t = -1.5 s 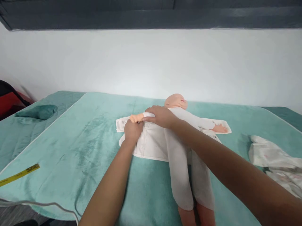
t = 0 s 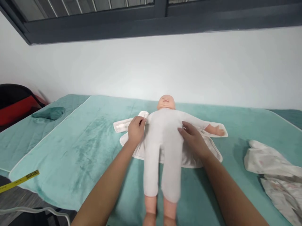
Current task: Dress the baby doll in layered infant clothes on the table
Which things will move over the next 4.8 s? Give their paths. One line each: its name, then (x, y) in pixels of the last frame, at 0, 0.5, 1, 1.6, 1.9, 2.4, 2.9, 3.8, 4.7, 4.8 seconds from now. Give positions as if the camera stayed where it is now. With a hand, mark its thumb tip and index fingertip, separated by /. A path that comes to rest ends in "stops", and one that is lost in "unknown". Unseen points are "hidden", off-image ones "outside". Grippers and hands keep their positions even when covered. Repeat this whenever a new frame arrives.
baby doll: (164, 133) (160, 132) (159, 138) (158, 139) (159, 139) (161, 141) (162, 141) (150, 140) (154, 144) (156, 144)
white printed baby shirt: (182, 143) (183, 150) (187, 156) (184, 155) (151, 132) (158, 145) (161, 144) (172, 143) (178, 140) (171, 136)
left hand: (144, 119)/(145, 122) (143, 117)/(144, 119) (148, 114)/(149, 116) (141, 138)/(141, 134) (148, 140)/(150, 140) (157, 122)/(154, 118) (168, 113)/(171, 113) (171, 116)/(177, 116) (184, 123)/(186, 121) (176, 118)/(180, 118)
right hand: (179, 128)/(180, 122) (169, 122)/(174, 122) (168, 130)/(170, 128) (167, 130)/(168, 126) (167, 130)/(168, 126) (167, 129)/(167, 127) (168, 129)/(168, 128) (191, 130)/(189, 130) (187, 139)/(178, 122) (186, 147)/(173, 127)

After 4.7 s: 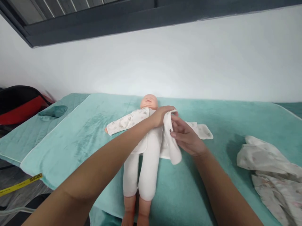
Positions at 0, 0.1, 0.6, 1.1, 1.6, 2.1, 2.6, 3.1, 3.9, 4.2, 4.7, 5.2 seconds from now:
white printed baby shirt: (163, 135) (157, 132) (151, 132) (151, 131) (151, 130) (152, 130) (153, 130) (154, 131) (155, 131) (152, 131) (145, 129) (148, 130)
left hand: (174, 119)/(177, 117) (166, 114)/(170, 114) (135, 116)/(136, 114) (128, 130)/(131, 126) (116, 130)/(115, 123) (104, 126)/(105, 125) (102, 130)/(102, 123) (103, 129)/(105, 125) (106, 126)/(106, 124) (106, 126)/(107, 123) (106, 126)/(107, 124) (103, 128)/(106, 124)
right hand: (171, 135)/(165, 118) (169, 142)/(160, 122) (173, 126)/(169, 122) (167, 126)/(174, 137) (163, 138)/(172, 145) (167, 134)/(172, 142) (177, 132)/(177, 129) (201, 131)/(208, 130) (173, 121)/(173, 119) (150, 113)/(155, 115) (142, 125)/(145, 120) (144, 150)/(142, 146)

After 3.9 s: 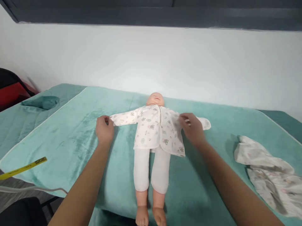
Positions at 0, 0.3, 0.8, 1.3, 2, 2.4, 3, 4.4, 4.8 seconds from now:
white printed baby shirt: (159, 129) (158, 128) (146, 127) (152, 128) (162, 141) stops
white printed baby pants: (269, 173) (269, 173) (269, 173) (269, 173) (238, 168) (164, 132) (140, 139) hidden hidden
left hand: (110, 122)/(110, 119) (109, 121)/(110, 119) (109, 122)/(110, 119) (107, 123)/(109, 120) (114, 125)/(118, 121) (152, 133)/(153, 120) (136, 109)/(134, 105) unknown
right hand: (181, 119)/(180, 117) (158, 110)/(165, 113) (153, 121)/(156, 117) (157, 146)/(154, 142) (222, 142)/(228, 146) (171, 105)/(170, 107) (160, 133)/(149, 127) unknown

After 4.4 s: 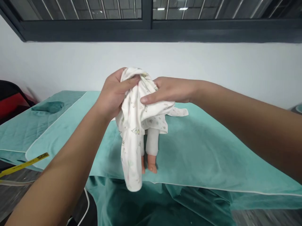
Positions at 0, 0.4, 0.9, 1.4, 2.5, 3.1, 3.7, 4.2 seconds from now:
white printed baby pants: (138, 113) (144, 110) (148, 120) (148, 121) (145, 160) (148, 171) (149, 152) (147, 147)
left hand: (141, 76)/(140, 77) (142, 90)/(143, 89) (146, 105)/(149, 102) (144, 104)/(148, 103) (150, 153)/(154, 149) (155, 166)/(156, 158) (155, 141)/(155, 137) (147, 138)/(147, 140)
right hand: (141, 96)/(145, 97) (143, 94)/(145, 100) (148, 99)/(140, 108) (146, 103)/(142, 108) (150, 157)/(144, 155) (158, 166)/(155, 169) (160, 146)/(160, 148) (164, 140)/(164, 138)

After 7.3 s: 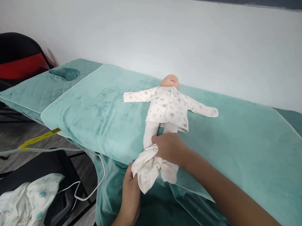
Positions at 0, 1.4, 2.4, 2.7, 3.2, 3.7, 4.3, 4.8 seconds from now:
white printed baby pants: (152, 166) (161, 145) (162, 144) (162, 150) (162, 155) (164, 154) (162, 152) (162, 140)
left hand: (145, 165)/(143, 159) (155, 123)/(158, 113) (150, 124)/(150, 125) (148, 138)/(150, 137) (154, 138)/(158, 139) (154, 132)/(161, 131) (149, 131)/(144, 133) (155, 110)/(150, 112)
right hand: (157, 149)/(160, 150) (172, 126)/(171, 121) (193, 128)/(193, 127) (170, 138)/(173, 138) (171, 148)/(174, 154) (168, 145)/(170, 147) (178, 146)/(184, 150) (177, 113)/(179, 118)

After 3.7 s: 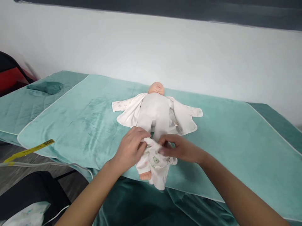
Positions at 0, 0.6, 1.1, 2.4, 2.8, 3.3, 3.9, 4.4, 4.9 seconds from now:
white printed baby pants: (155, 161) (155, 159) (154, 146) (154, 138) (154, 138) (154, 138) (153, 141) stops
left hand: (144, 140)/(151, 139) (140, 139)/(135, 142) (144, 117)/(140, 120) (143, 102)/(142, 104) (140, 111)/(141, 112) (141, 117)/(142, 115) (142, 116)/(141, 115) (143, 114)/(144, 113) (142, 115)/(138, 119)
right hand: (158, 152)/(161, 153) (169, 150)/(176, 154) (165, 118)/(167, 122) (166, 102)/(169, 106) (168, 107)/(169, 109) (169, 115)/(171, 116) (170, 119)/(172, 119) (170, 117)/(173, 120) (170, 128)/(166, 127)

